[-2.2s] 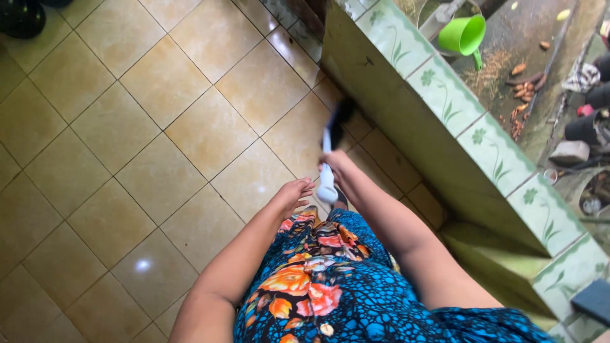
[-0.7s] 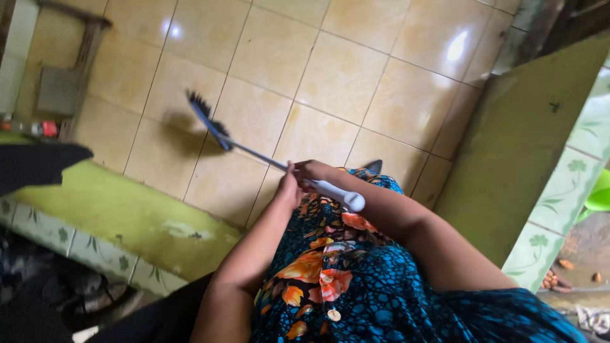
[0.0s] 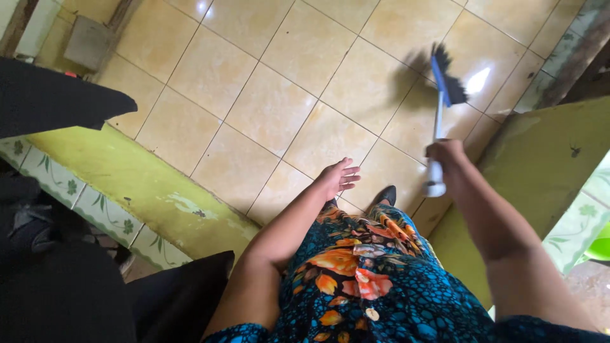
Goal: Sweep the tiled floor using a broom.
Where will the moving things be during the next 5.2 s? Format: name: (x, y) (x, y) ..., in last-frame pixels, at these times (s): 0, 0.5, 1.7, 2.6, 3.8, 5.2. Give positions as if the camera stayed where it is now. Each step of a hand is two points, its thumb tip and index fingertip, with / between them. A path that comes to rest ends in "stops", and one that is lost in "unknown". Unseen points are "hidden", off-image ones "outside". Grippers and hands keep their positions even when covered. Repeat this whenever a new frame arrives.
blue and white broom with black bristles: (439, 116) (270, 173) (398, 117) (521, 120) (496, 133) (534, 111)
left hand: (346, 159)/(352, 161) (295, 173)/(304, 178) (360, 154)/(364, 157) (453, 162)/(446, 168) (478, 167)/(481, 175) (493, 95)/(491, 98)
right hand: (428, 152)/(430, 151) (312, 196)/(305, 189) (399, 169)/(399, 160) (494, 168)/(497, 166) (483, 186)/(484, 176) (521, 142)/(522, 144)

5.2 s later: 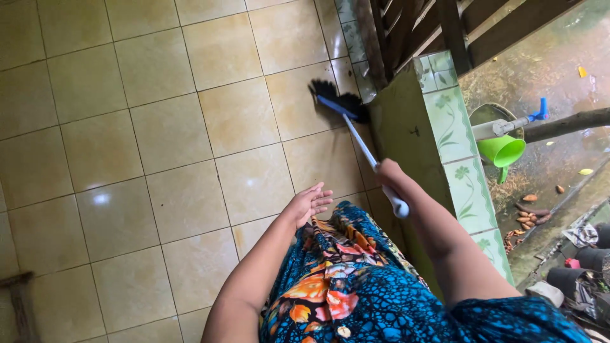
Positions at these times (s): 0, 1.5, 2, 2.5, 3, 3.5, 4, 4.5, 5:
blue and white broom with black bristles: (362, 147) (367, 83) (310, 108) (254, 174) (351, 57) (264, 108) (327, 56) (192, 91) (160, 137)
left hand: (318, 190)/(322, 183) (319, 130)/(319, 127) (319, 145)/(299, 126) (288, 161)/(286, 172) (376, 95)/(367, 104) (300, 120)/(294, 125) (359, 67)/(355, 79) (258, 99)/(250, 99) (213, 128)/(210, 128)
right hand: (375, 175)/(378, 172) (375, 114)/(375, 112) (340, 131)/(332, 126) (301, 108)/(303, 150) (372, 75)/(366, 86) (327, 95)/(333, 98) (348, 62)/(348, 64) (256, 63)/(271, 65) (187, 117)/(192, 120)

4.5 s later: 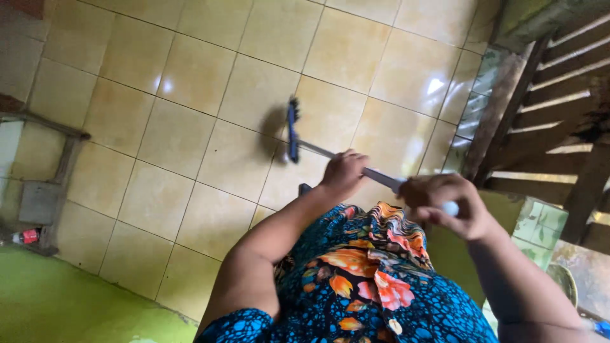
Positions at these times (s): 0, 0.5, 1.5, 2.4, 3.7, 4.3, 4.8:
blue and white broom with black bristles: (324, 152) (263, 142) (224, 97) (395, 5) outside outside outside
left hand: (369, 175)/(362, 171) (307, 153)/(305, 151) (263, 117)/(258, 116) (411, 60)/(401, 63) outside outside outside
right hand: (412, 213)/(422, 216) (301, 157)/(303, 161) (254, 125)/(261, 125) (398, 43)/(409, 46) outside outside outside

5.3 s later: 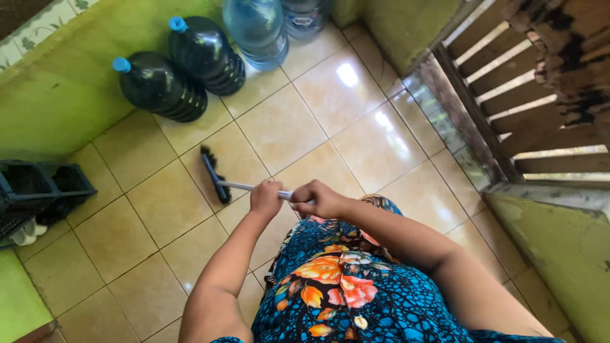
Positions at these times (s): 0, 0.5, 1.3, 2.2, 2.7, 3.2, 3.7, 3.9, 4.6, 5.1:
blue and white broom with black bristles: (245, 187) (306, 139) (232, 132) (264, 94) (347, 31) (418, 16) (382, 13) (400, 24) (402, 16) outside
left hand: (292, 189)/(284, 193) (354, 150)/(348, 152) (269, 152)/(266, 146) (300, 109)/(301, 110) (367, 57)/(371, 52) (431, 62)/(434, 57) (397, 57)/(399, 55) (414, 67)/(418, 65) (415, 68)/(420, 64) (393, 37)/(398, 31)
right hand: (298, 208)/(306, 210) (339, 162)/(347, 174) (272, 150)/(277, 150) (313, 112)/(327, 109) (378, 49)/(386, 53) (445, 46)/(454, 53) (416, 50)/(421, 54) (434, 50)/(437, 57) (435, 37)/(431, 45) (406, 11)/(406, 22)

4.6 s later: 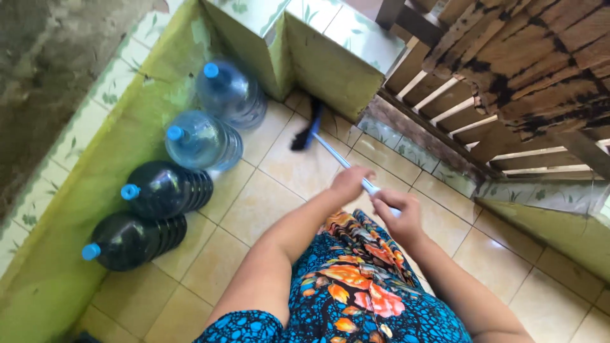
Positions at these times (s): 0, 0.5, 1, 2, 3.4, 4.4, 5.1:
blue and white broom with black bristles: (335, 155) (303, 131) (324, 136) (312, 136) (390, 153) (335, 183) (405, 238)
left hand: (366, 179)/(370, 173) (334, 155)/(337, 148) (364, 163)/(367, 158) (339, 167)/(338, 167) (418, 170)/(407, 164) (371, 194)/(366, 196) (441, 246)/(424, 252)
right hand: (375, 199)/(375, 202) (339, 179)/(342, 185) (376, 210)/(382, 213) (350, 192)/(351, 193) (476, 206)/(476, 208) (400, 230)/(405, 228) (490, 337)/(506, 331)

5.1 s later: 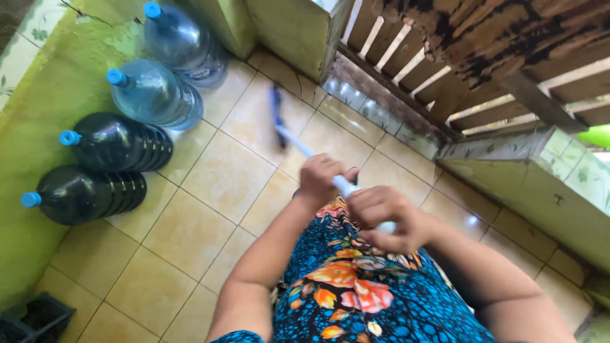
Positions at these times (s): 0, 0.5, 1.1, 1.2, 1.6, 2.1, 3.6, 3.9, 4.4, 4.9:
blue and white broom with black bristles: (303, 150) (289, 180) (409, 136) (390, 151) (365, 169) (399, 141) (365, 184) (439, 152) (364, 187) (418, 109)
left hand: (353, 170)/(337, 176) (326, 175)/(323, 176) (434, 152)/(422, 156) (421, 165)/(410, 168) (386, 161)/(384, 163) (413, 155)/(408, 152) (373, 188)/(370, 188) (381, 176)/(378, 175) (370, 177)/(369, 180) (371, 180)/(368, 179)
right hand: (357, 225)/(377, 222) (338, 194)/(342, 194) (469, 214)/(476, 211) (468, 225)/(481, 219) (422, 185)/(425, 185) (448, 150)/(424, 158) (394, 194)/(386, 190) (451, 162)/(447, 163) (393, 192)/(386, 193) (419, 132)/(418, 134)

